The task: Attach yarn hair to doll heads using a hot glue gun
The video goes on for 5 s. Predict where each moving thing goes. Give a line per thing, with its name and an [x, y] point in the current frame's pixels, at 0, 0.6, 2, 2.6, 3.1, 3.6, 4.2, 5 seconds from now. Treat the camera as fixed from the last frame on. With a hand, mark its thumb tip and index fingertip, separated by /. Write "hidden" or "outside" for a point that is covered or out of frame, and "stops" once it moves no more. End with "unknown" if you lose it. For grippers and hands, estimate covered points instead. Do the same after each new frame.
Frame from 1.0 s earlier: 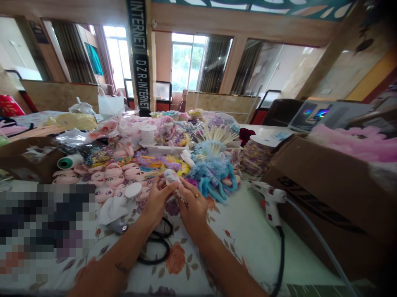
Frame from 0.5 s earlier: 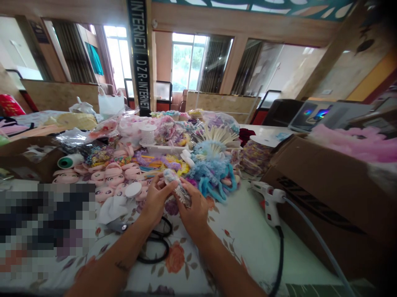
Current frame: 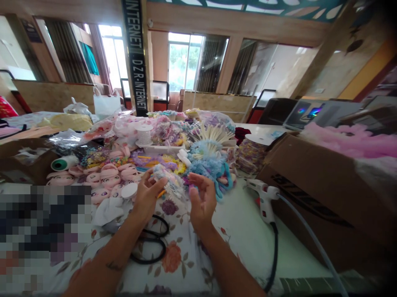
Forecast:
doll head with pastel white-blue yarn hair: [166, 180] [172, 187] [167, 183] [169, 187] [169, 188] [166, 191] [168, 189] [171, 183]
left hand: [167, 178]/[161, 171] [171, 189]/[167, 172] [164, 192]/[164, 168] [168, 196]/[167, 172] [168, 196]/[168, 173] [161, 202]/[164, 174] [164, 194]/[164, 173] [165, 184]/[164, 173]
right hand: [192, 187]/[195, 176] [188, 179]/[184, 180] [180, 187]/[171, 184] [177, 193]/[170, 185] [176, 193]/[173, 181] [197, 176]/[194, 174] [178, 186]/[175, 180] [175, 189]/[180, 179]

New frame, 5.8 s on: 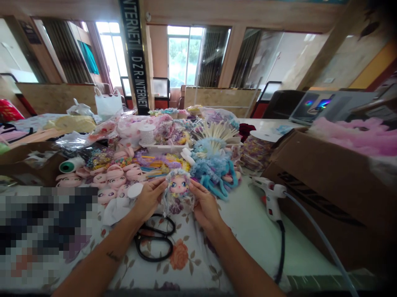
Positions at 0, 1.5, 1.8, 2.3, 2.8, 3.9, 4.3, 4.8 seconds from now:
doll head with pastel white-blue yarn hair: [178, 184] [160, 171] [177, 183] [157, 170] [177, 184] [175, 190] [173, 188] [169, 191]
left hand: [170, 181]/[173, 177] [157, 173]/[154, 167] [172, 185]/[169, 174] [153, 171]/[149, 167] [172, 185]/[169, 173] [171, 185]/[169, 178] [168, 182]/[167, 176] [166, 180]/[165, 182]
right hand: [189, 183]/[191, 179] [207, 175]/[206, 174] [184, 182]/[182, 176] [195, 178]/[199, 186] [181, 187]/[180, 179] [184, 182]/[184, 188] [181, 183]/[180, 184] [172, 193]/[175, 187]

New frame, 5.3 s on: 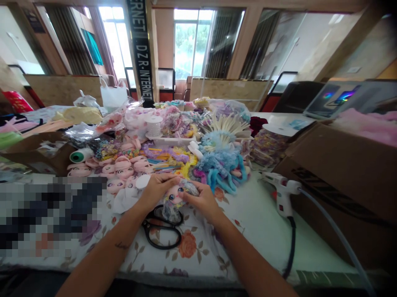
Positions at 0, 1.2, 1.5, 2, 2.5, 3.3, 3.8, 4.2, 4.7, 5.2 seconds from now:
doll head with pastel white-blue yarn hair: [177, 193] [198, 170] [204, 170] [197, 192] [211, 190] [258, 177] [207, 189] [181, 212] [187, 199] [187, 199]
black scissors: [159, 226] [159, 226] [159, 226] [159, 226] [163, 224] [235, 211] [227, 193] stops
left hand: [180, 179]/[183, 176] [174, 181]/[169, 188] [158, 166]/[159, 162] [171, 170]/[177, 173] [163, 260]/[171, 211] [235, 229]/[250, 202] [177, 180]/[179, 171] [177, 219]/[175, 201] [163, 228]/[168, 202] [176, 185]/[185, 185]
right hand: [178, 193]/[179, 189] [203, 171]/[204, 170] [209, 169]/[209, 167] [203, 187]/[201, 179] [217, 189]/[216, 191] [267, 176]/[265, 174] [212, 187]/[209, 184] [186, 208]/[189, 211] [205, 198]/[207, 191] [201, 211]/[198, 209]

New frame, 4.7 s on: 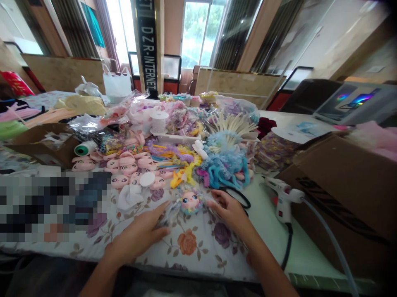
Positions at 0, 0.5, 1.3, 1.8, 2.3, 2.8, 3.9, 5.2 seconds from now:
left hand: [167, 227]/[172, 201] [179, 184]/[188, 185] [177, 208]/[191, 205] [178, 213]/[182, 205] [177, 216]/[179, 212] [174, 215]/[176, 210] [180, 213]/[181, 214] [192, 209]/[191, 207]
right hand: [208, 200]/[210, 193] [204, 214]/[201, 211] [184, 207]/[182, 203] [184, 207]/[182, 205] [179, 210]/[178, 213] [185, 210]/[183, 205] [193, 211]/[190, 204] [193, 218]/[185, 217]

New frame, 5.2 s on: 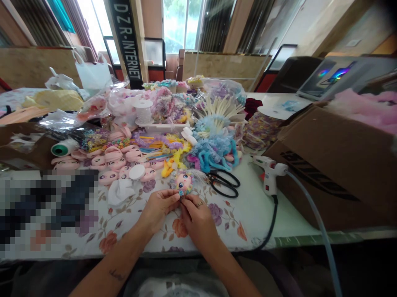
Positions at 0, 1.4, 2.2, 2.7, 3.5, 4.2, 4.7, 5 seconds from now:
left hand: [183, 194]/[182, 193] [179, 190]/[179, 191] [175, 188]/[177, 188] [175, 188]/[177, 188] [177, 189]/[176, 189] [171, 189]/[170, 190] [174, 196]/[172, 198] [176, 196]/[174, 197]
right hand: [185, 203]/[177, 203] [183, 198]/[180, 202] [181, 195]/[178, 196] [182, 196]/[177, 197] [183, 198]/[181, 197] [181, 195]/[178, 197] stops

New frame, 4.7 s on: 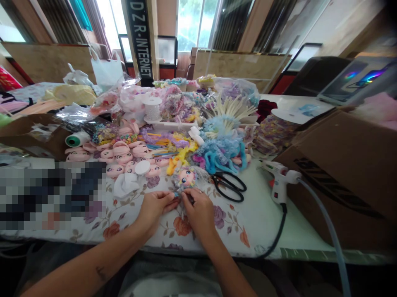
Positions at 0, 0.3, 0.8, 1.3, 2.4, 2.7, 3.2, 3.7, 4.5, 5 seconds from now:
doll head with pastel white-blue yarn hair: [185, 177] [186, 177] [186, 177] [186, 178] [186, 178] [187, 178] [187, 180] [187, 180] [169, 187] [167, 185]
left hand: [178, 194]/[175, 195] [180, 194]/[178, 195] [180, 192]/[180, 193] [184, 190]/[183, 192] [184, 189]/[184, 190] [184, 189]/[184, 191] [172, 185]/[169, 183] [185, 179]/[177, 170] [167, 187]/[168, 176] [165, 179]/[165, 171]
right hand: [186, 193]/[182, 194] [185, 193]/[181, 193] [187, 193]/[181, 191] [187, 194]/[181, 188] [186, 194]/[180, 186] [186, 195]/[184, 180] [199, 204]/[196, 201] [202, 176]/[195, 170] [193, 189]/[197, 168] [186, 194]/[181, 185]

